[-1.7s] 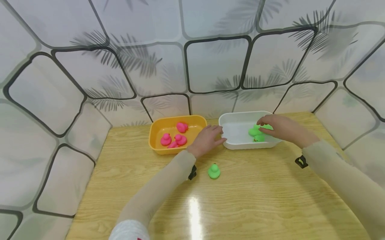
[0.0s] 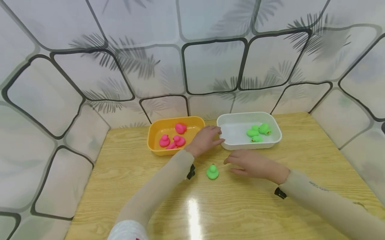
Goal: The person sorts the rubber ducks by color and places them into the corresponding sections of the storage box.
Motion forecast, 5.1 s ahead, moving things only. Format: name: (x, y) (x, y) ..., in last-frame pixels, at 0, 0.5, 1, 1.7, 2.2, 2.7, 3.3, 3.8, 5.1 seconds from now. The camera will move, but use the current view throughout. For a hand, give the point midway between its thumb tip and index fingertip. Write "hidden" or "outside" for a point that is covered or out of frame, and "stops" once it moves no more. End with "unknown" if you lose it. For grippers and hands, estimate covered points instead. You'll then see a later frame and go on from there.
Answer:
green rubber duck: (212, 172) (212, 172) (213, 174) (217, 179) (221, 182) (234, 178) (245, 161) (246, 143) (246, 126)
right hand: (228, 167) (215, 171) (214, 173) (218, 177) (223, 179) (236, 176) (248, 161) (250, 142) (248, 125)

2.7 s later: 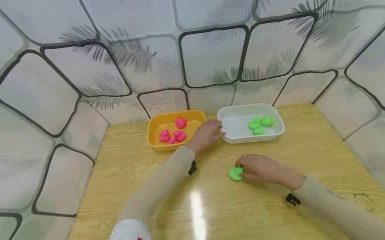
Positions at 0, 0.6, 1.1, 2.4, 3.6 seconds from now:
green rubber duck: (236, 173) (247, 155) (248, 137) (247, 119) (243, 133)
right hand: (238, 171) (250, 155) (251, 136) (250, 119) (252, 124)

